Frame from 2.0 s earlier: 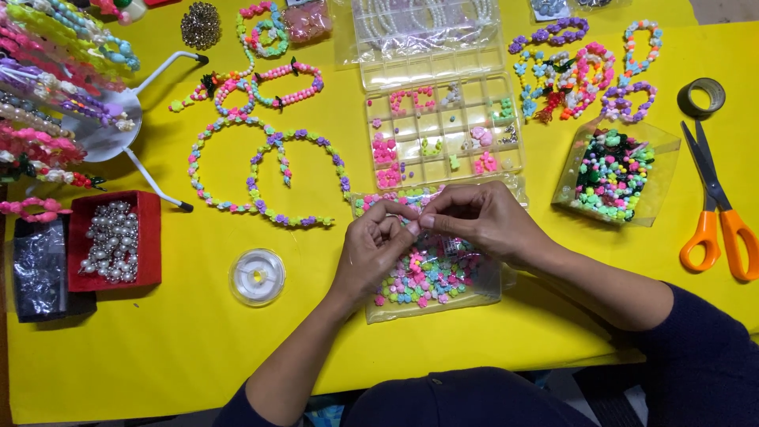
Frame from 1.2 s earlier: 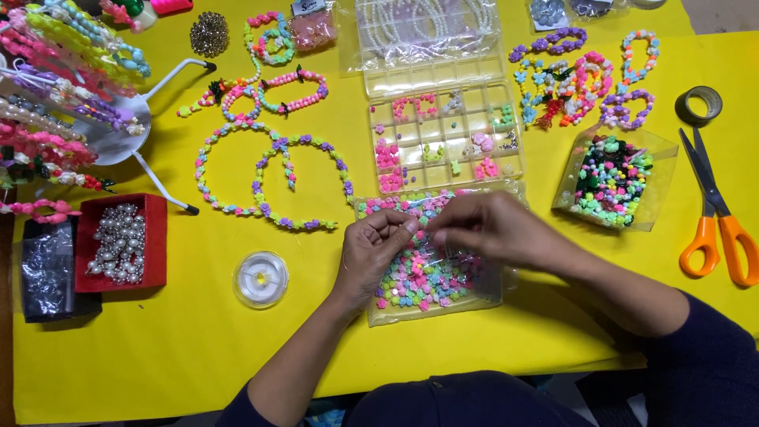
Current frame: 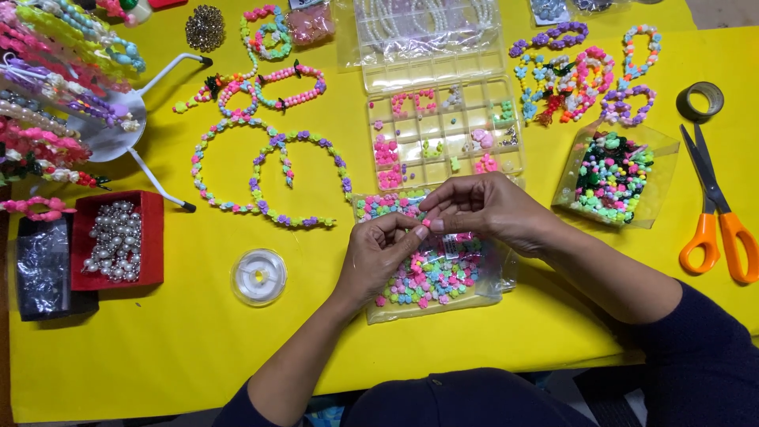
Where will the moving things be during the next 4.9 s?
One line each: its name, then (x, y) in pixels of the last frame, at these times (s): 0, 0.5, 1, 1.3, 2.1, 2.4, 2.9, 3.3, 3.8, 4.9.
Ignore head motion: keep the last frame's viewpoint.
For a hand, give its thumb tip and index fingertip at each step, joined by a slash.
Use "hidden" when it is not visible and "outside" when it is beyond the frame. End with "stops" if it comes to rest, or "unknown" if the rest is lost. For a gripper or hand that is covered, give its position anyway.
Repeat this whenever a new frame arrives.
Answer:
clear string with pink beads: (426, 224) (426, 223) (434, 201) (486, 212) (475, 188) (459, 195) (421, 193) (414, 175) (414, 173) (420, 189)
left hand: (425, 231)/(427, 229) (421, 228)/(424, 220) (428, 214)/(439, 182) (480, 200)/(484, 215) (484, 175)/(491, 199) (481, 155)/(489, 177) (354, 146)/(433, 157) (410, 173)/(423, 169) (408, 171)/(417, 171) (419, 174)/(426, 182)
right hand: (431, 230)/(422, 211) (434, 224)/(432, 215) (476, 177)/(481, 171) (528, 121)/(540, 111) (474, 193)/(454, 163) (429, 207)/(426, 204) (428, 150)/(417, 155) (423, 139)/(415, 141) (419, 141)/(411, 140) (410, 154)/(401, 148)

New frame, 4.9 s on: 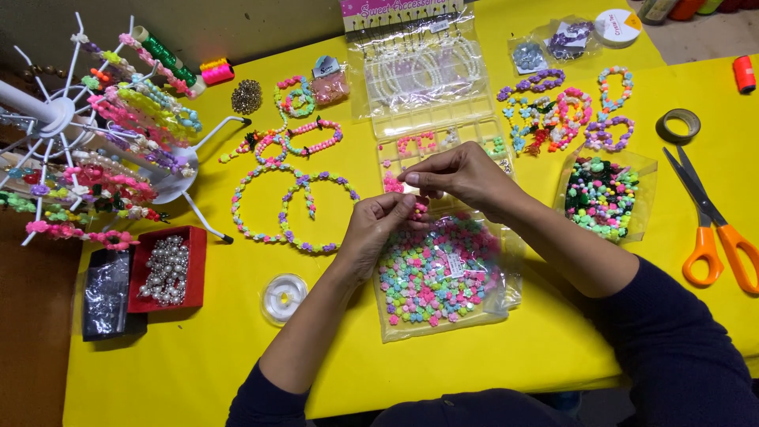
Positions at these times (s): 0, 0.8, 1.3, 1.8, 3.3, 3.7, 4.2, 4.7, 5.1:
clear string with pink beads: (420, 209) (417, 206) (420, 207) (425, 213) (433, 220) (423, 217) (417, 225) (409, 224) (429, 219)
left hand: (417, 196)/(426, 204) (405, 188)/(419, 200) (411, 200)/(418, 198) (393, 191)/(428, 186) (418, 199)/(444, 208) (418, 202)/(436, 208) (414, 209)/(429, 213) (408, 201)/(422, 220) (414, 201)/(452, 202)
right hand: (408, 179)/(401, 175) (410, 170)/(405, 171) (413, 166)/(409, 167) (410, 189)/(403, 189) (417, 177)/(411, 179) (424, 166)/(417, 164) (431, 152)/(426, 145) (440, 150)/(433, 140) (440, 153)/(434, 144)

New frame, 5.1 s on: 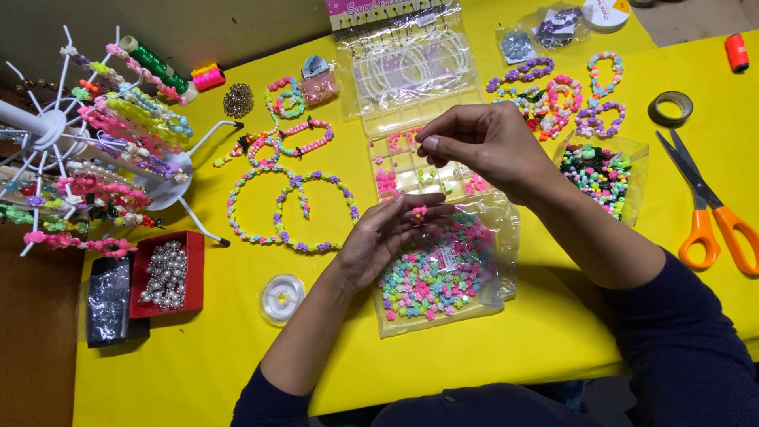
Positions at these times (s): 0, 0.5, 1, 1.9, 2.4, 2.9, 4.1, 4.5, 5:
clear string with pink beads: (419, 213) (423, 209) (429, 212) (427, 216) (426, 213) (434, 245) (420, 291) (425, 271) (421, 263)
left hand: (402, 196)/(442, 196) (428, 214)/(441, 196) (422, 204)/(435, 196) (420, 204)/(443, 209) (409, 201)/(443, 201) (433, 245)/(444, 253) (427, 271)/(437, 283) (423, 265)/(435, 268) (419, 261)/(432, 264)
right hand: (425, 147)/(419, 138) (428, 141)/(422, 132) (423, 153)/(415, 143) (424, 152)/(416, 144) (431, 138)/(423, 132) (431, 169)/(420, 162) (603, 177)/(610, 170) (608, 167)/(621, 166) (430, 256)/(420, 251)

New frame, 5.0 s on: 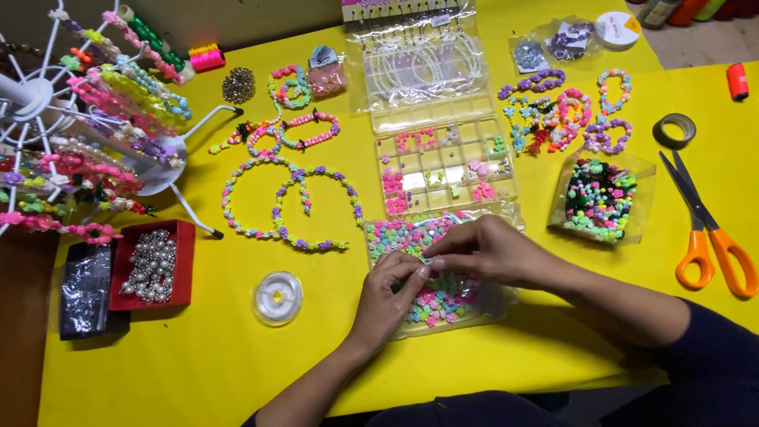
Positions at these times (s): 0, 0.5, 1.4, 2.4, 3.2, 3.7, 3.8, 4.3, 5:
clear string with pink beads: (427, 270) (431, 270) (436, 223) (434, 236) (430, 227) (428, 229) (429, 227) (420, 232) (505, 201)
left hand: (425, 268)/(436, 272) (431, 275)/(441, 279) (432, 230)/(434, 220) (433, 248)/(431, 236) (428, 222)/(430, 228) (426, 224)/(427, 228) (426, 225)/(428, 228) (420, 224)/(419, 234) (416, 193)/(413, 156)
right hand: (438, 264)/(427, 258) (442, 220)/(436, 217) (455, 190)/(451, 185) (461, 180)/(457, 175) (470, 211)/(454, 192) (467, 226)/(463, 237) (470, 215)/(455, 210) (507, 213)/(494, 216) (529, 198)/(520, 186)

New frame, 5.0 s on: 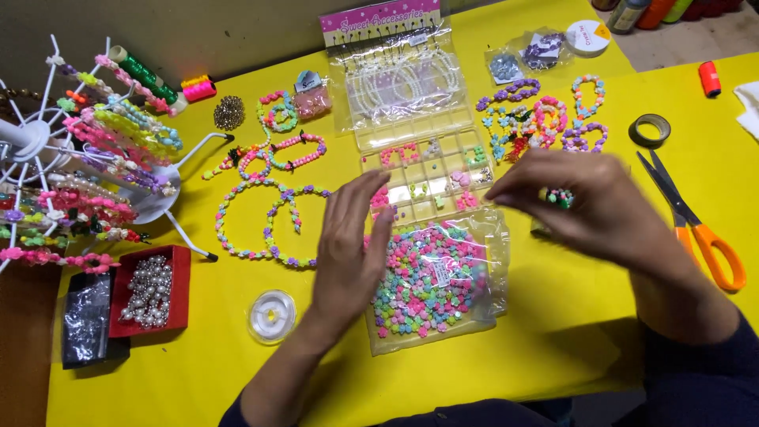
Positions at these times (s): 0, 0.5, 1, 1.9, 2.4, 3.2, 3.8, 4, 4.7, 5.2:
clear string with pink beads: (474, 213) (453, 215) (442, 206) (445, 211) (445, 213) (446, 215) (445, 217) (445, 217) (446, 213) (455, 230)
left hand: (390, 210)/(387, 175) (450, 213)/(450, 216) (432, 205)/(435, 210) (441, 214)/(440, 216) (442, 217)/(441, 219) (443, 217)/(442, 220) (442, 218)/(442, 220) (443, 217)/(442, 218) (441, 215)/(442, 213) (442, 216)/(457, 230)
right hand: (496, 210)/(487, 199) (465, 218)/(458, 211) (465, 201)/(454, 187) (456, 215)/(452, 176) (457, 216)/(449, 178) (458, 220)/(448, 184) (453, 224)/(439, 186) (454, 223)/(442, 190) (454, 208)/(452, 208) (472, 188)/(471, 191)

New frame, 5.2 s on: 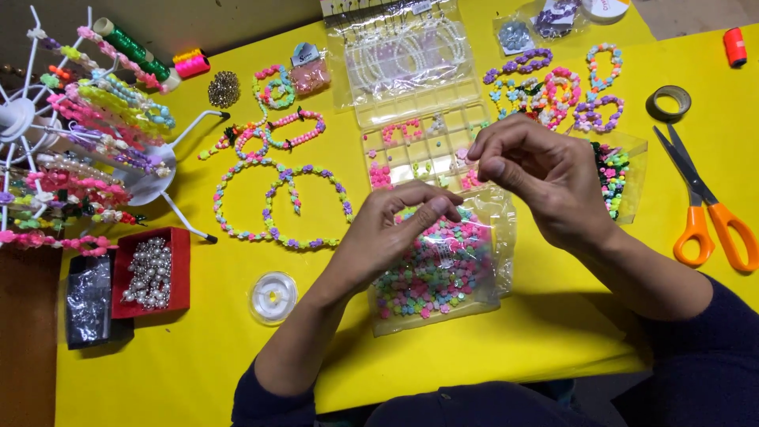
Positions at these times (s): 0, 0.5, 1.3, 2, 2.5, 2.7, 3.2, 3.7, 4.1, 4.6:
clear string with pink beads: (460, 208) (379, 216) (391, 165) (449, 203) (438, 188) (437, 188) (451, 200) (454, 205) (449, 206) (433, 213)
left hand: (447, 193)/(462, 208) (332, 158)/(361, 175) (295, 153)/(322, 169) (444, 206)/(452, 182) (429, 191)/(428, 195) (429, 190)/(429, 193) (449, 200)/(451, 183) (456, 201)/(457, 187) (450, 202)/(451, 193) (433, 204)/(438, 200)
right hand: (479, 163)/(477, 167) (422, 275)/(415, 274) (476, 166)/(460, 159) (464, 202)/(445, 189) (491, 174)/(475, 138) (491, 168)/(470, 142) (458, 207)/(445, 142) (452, 212)/(435, 160) (445, 212)/(430, 170) (437, 228)/(423, 180)

